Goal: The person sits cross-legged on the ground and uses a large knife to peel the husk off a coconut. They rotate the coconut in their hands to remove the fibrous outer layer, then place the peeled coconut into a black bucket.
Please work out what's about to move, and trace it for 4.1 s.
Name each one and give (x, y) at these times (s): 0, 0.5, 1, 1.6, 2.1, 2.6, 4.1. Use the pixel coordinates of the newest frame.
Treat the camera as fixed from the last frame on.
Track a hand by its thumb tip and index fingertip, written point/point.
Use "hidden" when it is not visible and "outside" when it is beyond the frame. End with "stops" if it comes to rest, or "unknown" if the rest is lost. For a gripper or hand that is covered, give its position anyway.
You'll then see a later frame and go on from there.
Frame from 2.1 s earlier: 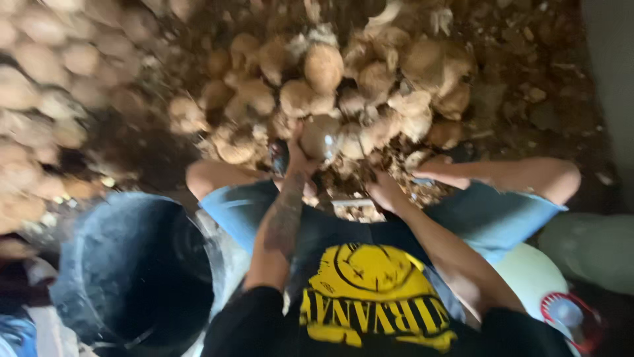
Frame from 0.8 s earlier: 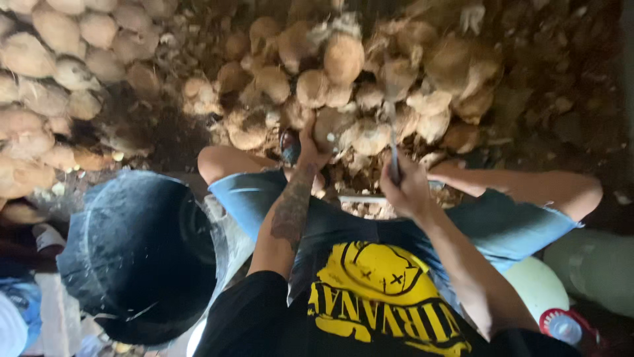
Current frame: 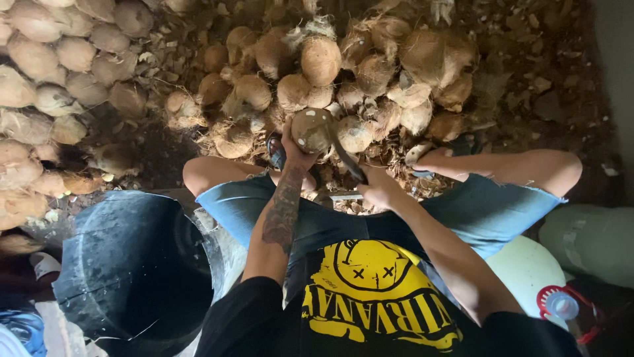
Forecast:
large curved knife: (344, 154) (356, 177) (360, 177) (341, 156) (392, 170) (401, 147) (367, 121)
right hand: (361, 198)/(364, 191) (353, 184)/(358, 183) (356, 187)/(355, 179) (350, 189)/(352, 188) (356, 189)/(358, 187) (386, 180)/(384, 175) (362, 178)/(378, 191)

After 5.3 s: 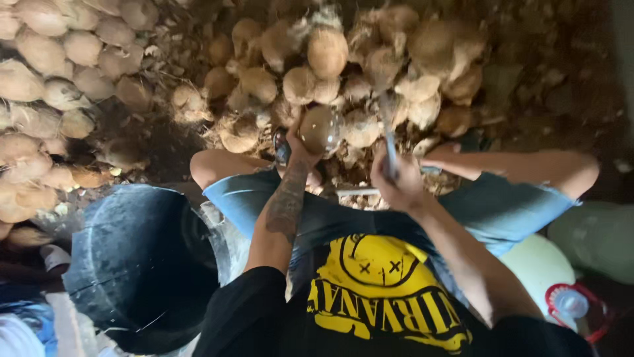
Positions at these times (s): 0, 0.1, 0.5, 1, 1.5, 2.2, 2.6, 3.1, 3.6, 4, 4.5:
brown coconut with white spots: (320, 130) (322, 127) (318, 116) (311, 124) (317, 124) (320, 125) (321, 120) (316, 121) (319, 121) (327, 127) (325, 125)
large curved knife: (389, 141) (405, 161) (389, 133) (354, 139) (364, 139) (340, 164) (366, 124) (358, 122) (361, 123) (352, 146) (379, 151)
left hand: (298, 113)/(314, 113) (300, 117)/(316, 115) (294, 118)/(309, 118) (285, 117)/(299, 113) (291, 112)/(307, 109) (302, 105)/(312, 108) (295, 103)/(318, 103) (293, 110)/(309, 111) (295, 110)/(307, 110) (310, 106)/(321, 108) (312, 106)/(322, 112)
right hand: (369, 168)/(375, 174) (365, 173)/(369, 165) (405, 146)/(399, 141) (361, 186)/(361, 182) (373, 183)/(376, 183) (366, 187)/(364, 176) (374, 174)/(374, 158) (367, 175)/(372, 169) (371, 173)/(375, 172) (371, 187)/(368, 180) (378, 183)/(380, 178)

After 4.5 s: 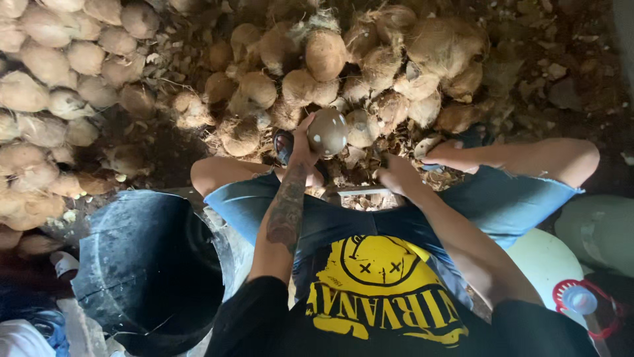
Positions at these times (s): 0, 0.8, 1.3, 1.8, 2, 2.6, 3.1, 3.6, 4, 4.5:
large curved knife: (379, 157) (357, 143) (361, 130) (375, 128) (345, 162) (357, 170) (365, 145) (362, 135) (352, 141) (341, 152)
left hand: (312, 113)/(323, 119) (296, 120)/(314, 118) (298, 120)/(320, 118) (291, 121)/(306, 118) (295, 121)/(315, 115) (300, 123)/(318, 124) (296, 123)/(313, 123) (323, 131)/(298, 111) (306, 120)/(320, 121) (311, 118)/(324, 123)
right hand: (378, 189)/(381, 184) (372, 181)/(370, 169) (375, 182)/(376, 180) (381, 177)/(383, 162) (366, 196)/(362, 177) (357, 193)/(359, 176) (362, 188)/(366, 176) (365, 186)/(367, 170) (364, 186)/(363, 184) (363, 194)/(361, 180)

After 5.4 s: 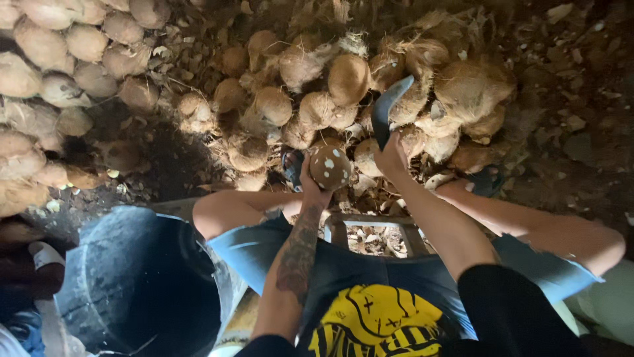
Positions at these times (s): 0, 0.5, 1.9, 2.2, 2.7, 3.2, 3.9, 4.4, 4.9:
brown coconut with white spots: (329, 168) (338, 170) (368, 174) (344, 160) (140, 184) (122, 244) (202, 238) (228, 225) (216, 228)
large curved knife: (384, 109) (379, 88) (373, 100) (373, 100) (373, 100) (373, 100) hidden hidden hidden
left hand: (309, 154)/(322, 155) (318, 154)/(333, 156) (352, 157)/(359, 159) (311, 143)/(328, 142) (88, 226)/(127, 182) (96, 290)/(105, 277) (129, 342)/(106, 335) (127, 342)/(105, 332) (124, 334)/(100, 327)
right hand: (373, 156)/(390, 138) (369, 123)/(383, 109) (368, 169)/(384, 162) (344, 148)/(359, 141) (124, 190)/(135, 153) (103, 254)/(112, 222) (194, 250)/(198, 234) (218, 240)/(228, 224) (204, 236)/(205, 230)

